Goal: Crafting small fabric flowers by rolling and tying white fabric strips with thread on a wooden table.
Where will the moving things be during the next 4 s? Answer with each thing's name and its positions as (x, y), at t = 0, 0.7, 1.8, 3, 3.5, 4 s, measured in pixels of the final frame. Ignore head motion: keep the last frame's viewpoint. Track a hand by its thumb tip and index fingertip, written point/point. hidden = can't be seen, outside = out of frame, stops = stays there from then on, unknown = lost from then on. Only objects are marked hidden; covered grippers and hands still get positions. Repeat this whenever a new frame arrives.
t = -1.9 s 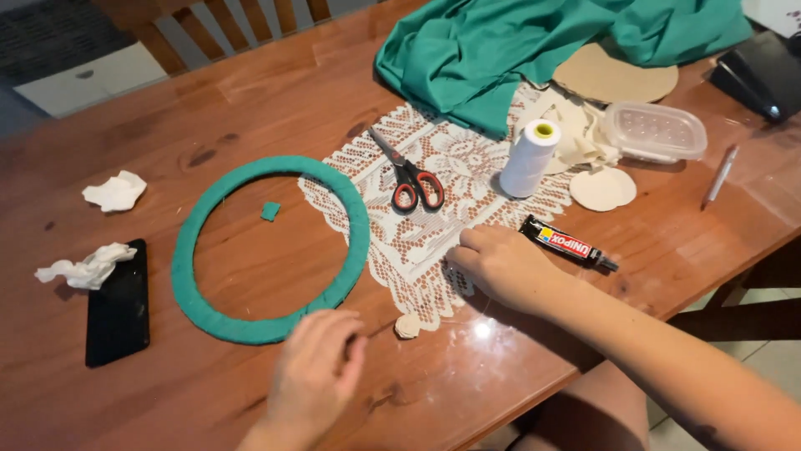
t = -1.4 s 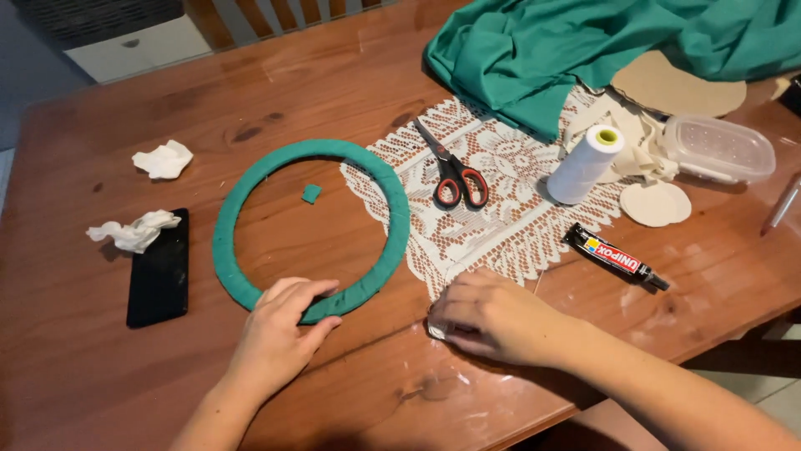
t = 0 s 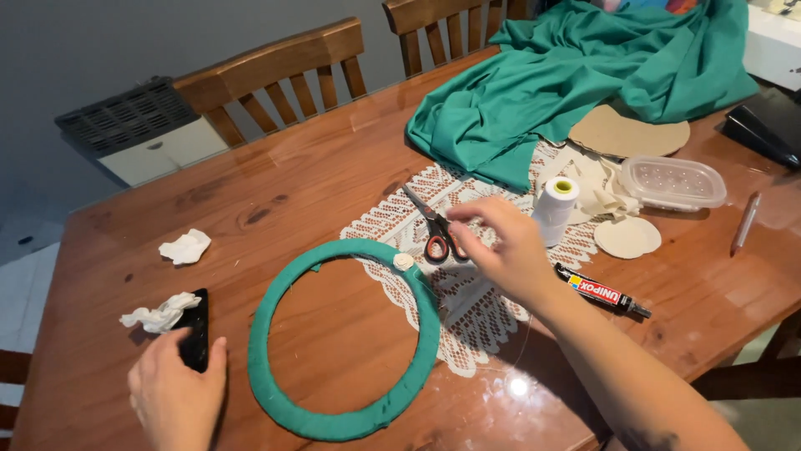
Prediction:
crumpled white tissue: (161, 313) (161, 313) (175, 300) hidden (269, 282) (269, 282)
left hand: (223, 343)/(187, 333) (209, 326)/(153, 329) (160, 309)/(162, 285) (478, 404)/(496, 390) (523, 432)/(569, 413) (536, 422)/(543, 402)
right hand: (452, 231)/(447, 222) (505, 423)/(497, 413) (503, 426)/(500, 415) (540, 423)/(533, 423) outside/(588, 448) (605, 240)/(614, 226)

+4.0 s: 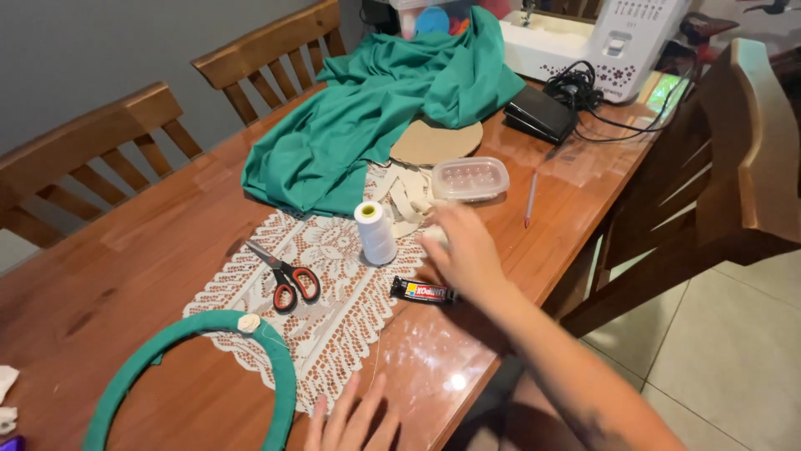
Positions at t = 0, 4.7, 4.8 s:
right hand: (415, 246)/(423, 232) (442, 310)/(448, 283) (450, 302)/(454, 286)

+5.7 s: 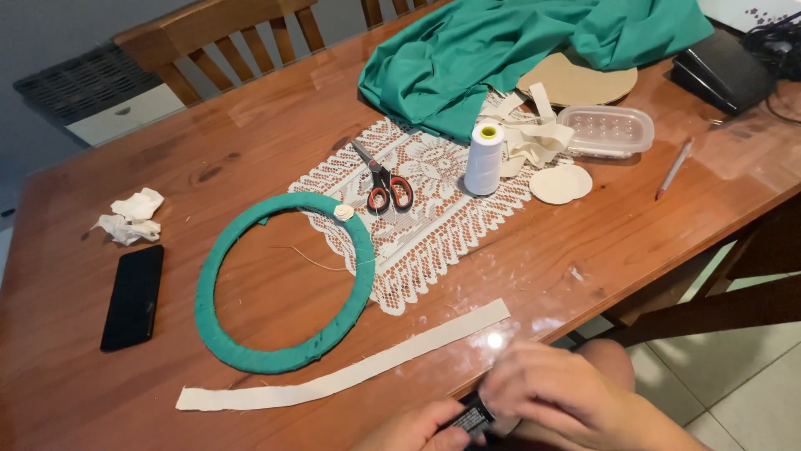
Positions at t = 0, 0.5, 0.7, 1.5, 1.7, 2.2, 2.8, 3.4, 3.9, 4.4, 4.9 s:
long white fabric strip: (348, 375) (348, 375) (348, 375) (373, 368) (339, 380) (476, 333) (469, 366) (469, 373) (468, 375) (471, 375) (479, 382)
black Unipox glue tube: (469, 420) (461, 418) (443, 407) (606, 369) (602, 348) (596, 356) (566, 362) (528, 395) (519, 384) (535, 351) (564, 412)
small black glue cap: (526, 319) (495, 385) (507, 303) (525, 261) stops
left hand: (467, 435)/(471, 424) (455, 416)/(473, 433) (445, 401)/(468, 412) (475, 344)/(472, 334) (477, 331)/(470, 303) (472, 344)/(479, 314) (492, 362)/(508, 362) (485, 376)/(502, 391) (487, 369)/(502, 393) (485, 371)/(504, 391) (487, 370)/(512, 375)
right hand: (510, 414)/(485, 394) (508, 396)/(500, 389) (524, 304)/(514, 293) (572, 361)/(583, 352) (590, 344)/(584, 327) (581, 356)/(577, 333) (552, 374)/(556, 349) (536, 425)/(534, 413) (521, 418)/(521, 391) (530, 409)/(536, 381) (559, 423)/(564, 396)

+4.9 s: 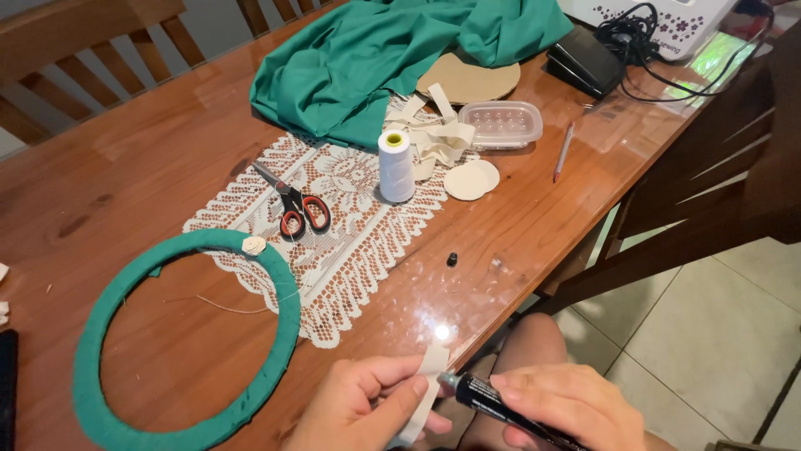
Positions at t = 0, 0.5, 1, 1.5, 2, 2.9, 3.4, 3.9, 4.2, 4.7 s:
long white fabric strip: (423, 398) (420, 400) (420, 399) (422, 402) (422, 404) (424, 404) (424, 405) (424, 402) (423, 403) (396, 365)
black Unipox glue tube: (507, 410) (498, 397) (504, 391) (507, 389) (507, 395) (481, 416) (481, 402) (491, 399) (490, 398) (463, 331)
left hand: (429, 383)/(454, 379) (429, 381)/(455, 373) (429, 383)/(453, 370) (430, 382)/(458, 382) (433, 385)/(461, 384) (432, 386)/(459, 375) (434, 385)/(462, 388) (433, 383)/(457, 395) (433, 383)/(460, 393) (409, 345)/(428, 341)
right hand: (504, 423)/(504, 393) (494, 416)/(496, 387) (496, 413)/(500, 382) (495, 410)/(501, 377) (508, 411)/(500, 381) (500, 431)/(494, 390) (503, 429)/(499, 395) (501, 420)/(503, 391) (497, 405)/(500, 385) (467, 358)/(460, 322)

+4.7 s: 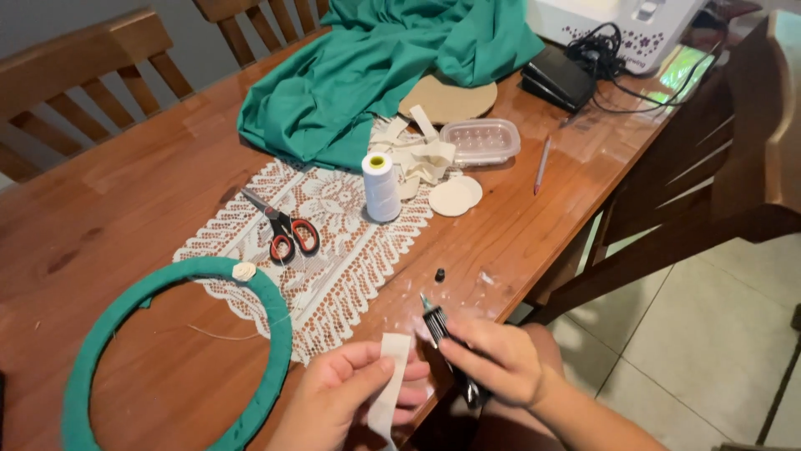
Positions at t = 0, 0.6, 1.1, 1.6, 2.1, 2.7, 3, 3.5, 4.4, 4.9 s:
long white fabric strip: (388, 386) (411, 399) (422, 415) (423, 429) (429, 427) (384, 380) (406, 392) (398, 411) (410, 412) (407, 396)
black Unipox glue tube: (451, 348) (410, 355) (426, 373) (429, 391) (424, 392) (429, 252) (420, 251) stops
small black glue cap: (439, 276) (439, 276) (442, 327) (437, 373) (436, 373) (466, 250) (456, 258) stops
left hand: (399, 365)/(419, 359) (419, 381)/(438, 371) (427, 405)/(448, 408) (436, 417)/(455, 426) (432, 419)/(445, 428) (390, 356)/(415, 351) (410, 376)/(432, 374) (414, 380)/(434, 394) (423, 400)/(439, 407) (418, 395)/(423, 401)
right hand: (457, 375)/(448, 339) (440, 317)/(437, 294) (447, 334)/(441, 317) (440, 377)/(437, 367) (438, 385)/(445, 378) (466, 243)/(481, 262) (436, 308)/(427, 303) (417, 377)/(417, 370) (438, 397)/(422, 376) (427, 384)/(423, 385)

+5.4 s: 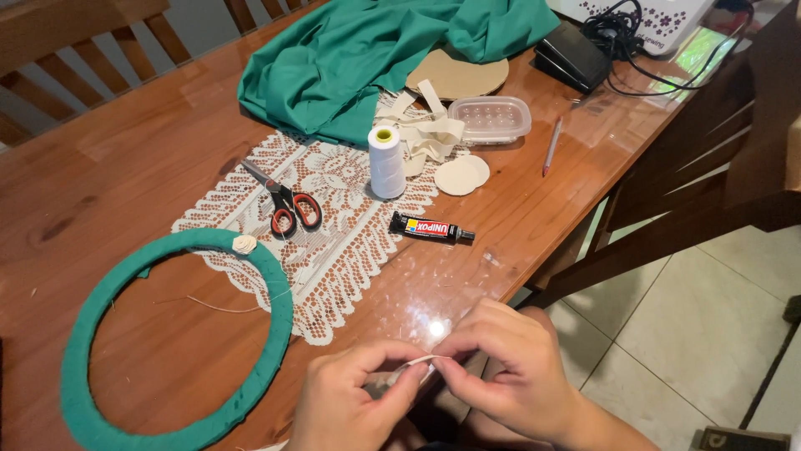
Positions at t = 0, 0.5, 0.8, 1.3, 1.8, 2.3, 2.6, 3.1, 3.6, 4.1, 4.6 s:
long white fabric strip: (419, 367) (415, 376) (415, 375) (411, 367) (412, 369) (406, 372) (406, 366) (401, 375) (382, 373) (398, 375) (398, 394)
left hand: (423, 369)/(425, 357) (418, 366)/(421, 366) (419, 367)/(423, 364) (416, 365)/(419, 356) (426, 375)/(426, 365) (420, 373)/(418, 370) (419, 371)/(419, 363) (425, 379)/(419, 360) (411, 362)/(415, 343) (401, 363)/(412, 348) (422, 373)/(420, 376)
right hand: (434, 360)/(439, 360) (423, 371)/(425, 359) (421, 376)/(423, 364) (424, 375)/(420, 360) (426, 365)/(434, 366) (421, 379)/(427, 364) (422, 384)/(425, 360) (431, 357)/(437, 355) (429, 351)/(433, 353) (424, 356)/(431, 358) (428, 361)/(437, 363)

